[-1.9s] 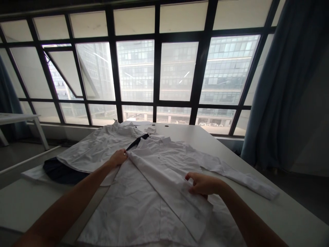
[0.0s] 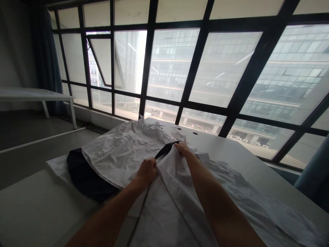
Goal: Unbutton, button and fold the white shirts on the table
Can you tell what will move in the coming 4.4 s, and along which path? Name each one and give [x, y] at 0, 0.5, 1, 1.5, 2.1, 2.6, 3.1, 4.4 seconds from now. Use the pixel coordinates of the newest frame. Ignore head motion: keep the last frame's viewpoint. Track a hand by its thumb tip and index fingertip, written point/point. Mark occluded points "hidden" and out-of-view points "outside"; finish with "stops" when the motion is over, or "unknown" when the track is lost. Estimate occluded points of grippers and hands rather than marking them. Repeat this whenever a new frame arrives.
white long-sleeved shirt: [184, 199] [183, 197] [184, 199] [190, 223] outside outside outside outside
left hand: [153, 166]/[156, 166] [151, 167]/[155, 167] [159, 168]/[159, 167] [164, 178]/[161, 169] [166, 202]/[164, 175] [164, 177]/[161, 175] [170, 181]/[166, 179] [190, 172]/[181, 167]

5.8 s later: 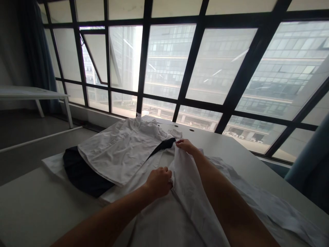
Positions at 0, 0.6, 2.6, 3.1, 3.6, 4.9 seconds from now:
white long-sleeved shirt: [188, 202] [180, 193] [200, 214] [203, 232] outside [202, 244]
left hand: [170, 184]/[170, 180] [153, 174]/[158, 167] [178, 154]/[174, 146] [171, 180]/[167, 171] unknown
right hand: [176, 145]/[176, 144] [172, 145]/[172, 144] [301, 221]/[317, 229] [302, 193]/[305, 190] outside/[199, 235] [239, 205]/[233, 201]

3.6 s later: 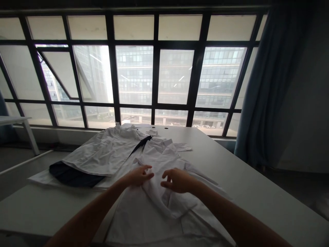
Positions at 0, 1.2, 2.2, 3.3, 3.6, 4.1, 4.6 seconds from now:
white long-sleeved shirt: [164, 191] [169, 191] [169, 191] [167, 184] [164, 178] [164, 175] [163, 182]
right hand: [163, 186]/[162, 181] [190, 165]/[187, 164] [191, 163]/[188, 163] [194, 155]/[194, 154] [177, 147]/[179, 149] [181, 145]/[183, 147] [176, 151]/[178, 149]

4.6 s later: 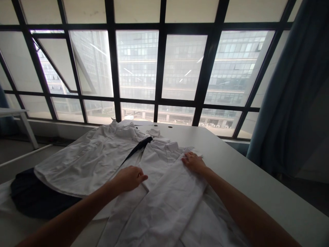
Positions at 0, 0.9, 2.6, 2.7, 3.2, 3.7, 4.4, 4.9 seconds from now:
white long-sleeved shirt: [164, 200] [165, 193] [166, 192] [165, 195] [166, 203] [171, 221] [170, 197] [168, 186]
left hand: [146, 176]/[141, 181] [150, 150]/[146, 152] unknown
right hand: [183, 159]/[184, 156] [186, 160]/[187, 160] [191, 169]/[192, 164] [191, 169]/[193, 164] [190, 170]/[193, 164] [196, 180]/[201, 171] [187, 161]/[191, 156] [193, 154]/[193, 154]

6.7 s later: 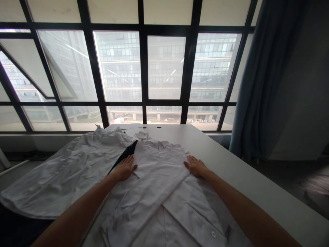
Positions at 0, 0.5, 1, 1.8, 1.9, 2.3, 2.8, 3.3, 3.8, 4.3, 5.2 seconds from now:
white long-sleeved shirt: [159, 191] [162, 196] [164, 201] [178, 207] [176, 205] [166, 202] [167, 200] [166, 203] [179, 230] [177, 211] [171, 206]
left hand: [137, 165]/[135, 158] [120, 193]/[115, 186] [111, 210]/[109, 203] [162, 216]/[161, 207] [156, 212]/[157, 200] [151, 210]/[155, 201] [147, 228]/[158, 208] outside/[174, 225] outside [161, 173]/[164, 172] [157, 158]/[155, 157]
right hand: [185, 162]/[188, 156] [202, 189]/[208, 183] [211, 200]/[209, 196] [212, 202]/[205, 194] [206, 202]/[199, 195] [171, 230]/[166, 203] [173, 218]/[171, 195] [170, 218]/[169, 195] [193, 246]/[188, 222] [184, 196]/[178, 187] [174, 176]/[174, 169]

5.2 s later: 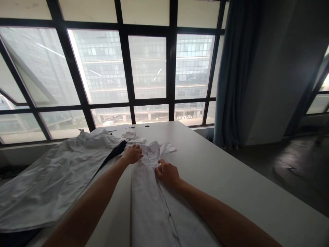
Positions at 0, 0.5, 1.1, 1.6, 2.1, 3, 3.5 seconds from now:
white long-sleeved shirt: [157, 196] [156, 196] [156, 191] [158, 190] [156, 190] [155, 189] [156, 181]
left hand: [142, 155]/[141, 154] [142, 154]/[143, 149] [159, 145]/[155, 144] [159, 142]/[158, 144] [162, 145]/[162, 141] [135, 145]/[129, 148] [141, 150]/[135, 153]
right hand: [157, 168]/[158, 163] [145, 192]/[145, 173] [148, 199]/[149, 178] [149, 196]/[150, 179] [150, 195]/[149, 178] [151, 178]/[150, 177] [158, 148]/[159, 146]

